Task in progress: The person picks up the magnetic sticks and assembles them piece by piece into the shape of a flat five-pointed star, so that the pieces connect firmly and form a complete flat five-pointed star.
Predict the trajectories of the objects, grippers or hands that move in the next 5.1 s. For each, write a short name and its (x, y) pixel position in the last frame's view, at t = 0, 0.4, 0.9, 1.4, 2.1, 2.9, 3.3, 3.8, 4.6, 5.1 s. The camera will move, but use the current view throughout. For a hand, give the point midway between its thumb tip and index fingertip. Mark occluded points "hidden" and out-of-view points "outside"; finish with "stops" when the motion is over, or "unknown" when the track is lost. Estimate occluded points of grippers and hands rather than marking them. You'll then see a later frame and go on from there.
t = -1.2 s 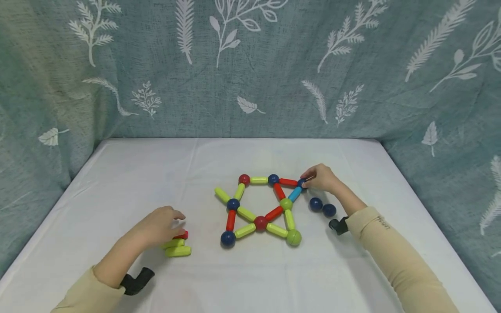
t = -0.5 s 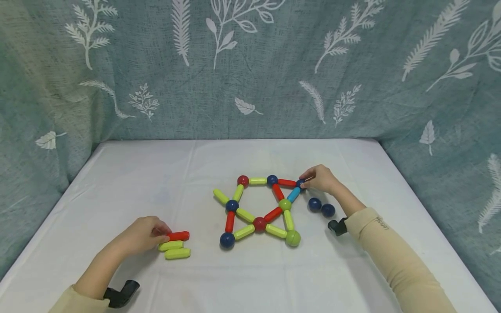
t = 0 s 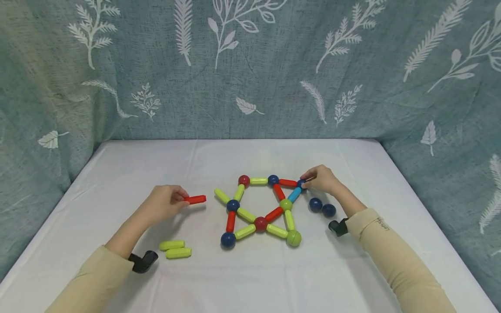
magnetic stick-and-ball star assembly: (259, 203) (259, 203) (259, 203) (259, 203) (258, 201) (244, 196) (250, 197) (263, 203) stops
red magnetic stick: (195, 200) (219, 182) (230, 181) (229, 182) (229, 181) (233, 166) (246, 166) (268, 172) stops
left hand: (181, 201) (204, 183) (215, 181) (215, 181) (220, 234) (192, 205) (196, 194) (211, 189) stops

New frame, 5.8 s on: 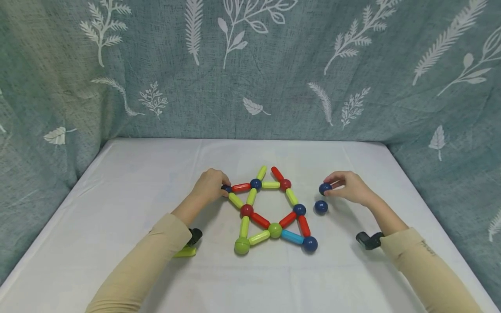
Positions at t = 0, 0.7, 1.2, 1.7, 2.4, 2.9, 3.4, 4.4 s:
magnetic stick-and-ball star assembly: (272, 206) (272, 206) (272, 206) (272, 206) (272, 206) (265, 205) (255, 201) (263, 204)
red magnetic stick: (278, 174) (278, 174) (278, 174) (278, 174) (278, 174) (265, 173) (243, 172) (236, 183)
dark blue magnetic ball: (326, 189) (277, 160) (268, 161) (268, 163) (268, 165) (256, 165) (230, 166) (219, 184)
left hand: (221, 190) (221, 189) (220, 190) (220, 190) (220, 190) (211, 196) (199, 213) (206, 229)
right hand: (312, 187) (266, 158) (257, 160) (257, 163) (282, 208) (289, 233) (286, 211) (295, 191)

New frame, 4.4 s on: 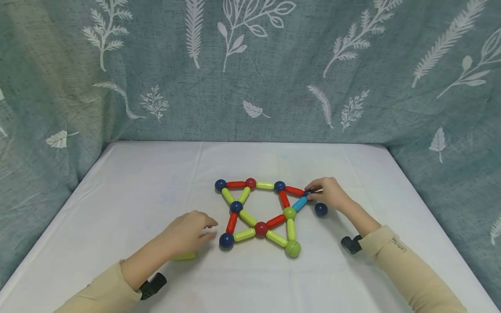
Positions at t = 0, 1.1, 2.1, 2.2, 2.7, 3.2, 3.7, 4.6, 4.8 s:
magnetic stick-and-ball star assembly: (263, 207) (263, 207) (263, 207) (263, 207) (263, 207) (263, 207) (263, 207) (251, 209) (252, 208)
red magnetic stick: (236, 185) (236, 185) (236, 185) (236, 185) (236, 185) (236, 185) (236, 185) (215, 213) (216, 217)
lime green magnetic stick: hidden (176, 248) (252, 167) (257, 168) (259, 172) (257, 174) (257, 174) (224, 187) (220, 191)
dark blue magnetic ball: (221, 185) (221, 185) (221, 185) (221, 185) (221, 185) (221, 185) (221, 185) (202, 226) (205, 232)
left hand: (206, 231) (165, 247) (238, 171) (242, 173) (241, 175) (234, 178) (216, 184) (199, 222) (201, 230)
right hand: (295, 193) (294, 189) (294, 189) (294, 189) (294, 189) (294, 188) (286, 207) (285, 214) (286, 207)

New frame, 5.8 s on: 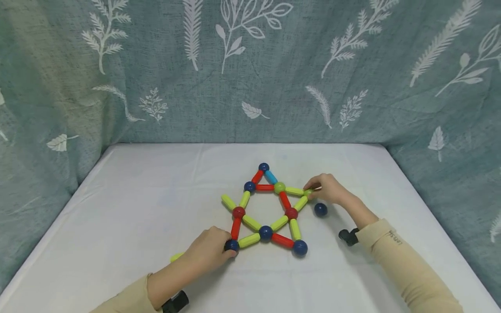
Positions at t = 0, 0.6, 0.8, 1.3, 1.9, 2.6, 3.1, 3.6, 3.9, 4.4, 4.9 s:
magnetic stick-and-ball star assembly: (265, 210) (265, 209) (265, 209) (265, 209) (265, 209) (265, 209) (265, 209) (250, 202) (248, 201) (258, 204) (266, 211)
red magnetic stick: (236, 229) (236, 229) (236, 229) (236, 229) (236, 229) (236, 229) (236, 228) (215, 210) (212, 199) (225, 190) (235, 192)
lime green magnetic stick: (229, 203) (229, 203) (229, 203) (229, 203) (229, 203) (229, 203) (229, 202) (220, 185) (225, 177) (246, 174) (257, 178)
lime green magnetic stick: (177, 257) (177, 257) (177, 257) (197, 235) (233, 187) (237, 188) (236, 188) (233, 176) (239, 171) (261, 172) (273, 178)
dark blue magnetic ball: (232, 247) (232, 248) (232, 248) (232, 248) (232, 248) (232, 248) (231, 247) (203, 224) (199, 208) (210, 193) (220, 194)
left hand: (223, 249) (178, 254) (174, 256) (182, 234) (218, 185) (222, 187) (231, 232) (200, 220) (195, 205) (206, 191) (215, 191)
right hand: (295, 193) (295, 193) (295, 193) (294, 193) (295, 192) (295, 192) (295, 192) (283, 202) (280, 213) (283, 235) (287, 249)

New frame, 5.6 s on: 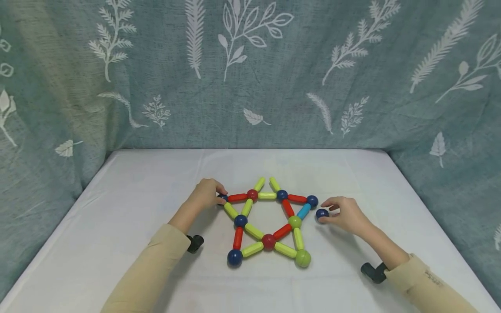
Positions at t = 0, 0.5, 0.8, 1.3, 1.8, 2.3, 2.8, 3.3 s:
dark blue magnetic ball: (323, 216) (318, 202) (294, 180) (272, 168) (267, 175) stops
right hand: (308, 212) (302, 202) (281, 180) (260, 167) (256, 173) (254, 175) (265, 171) (298, 195)

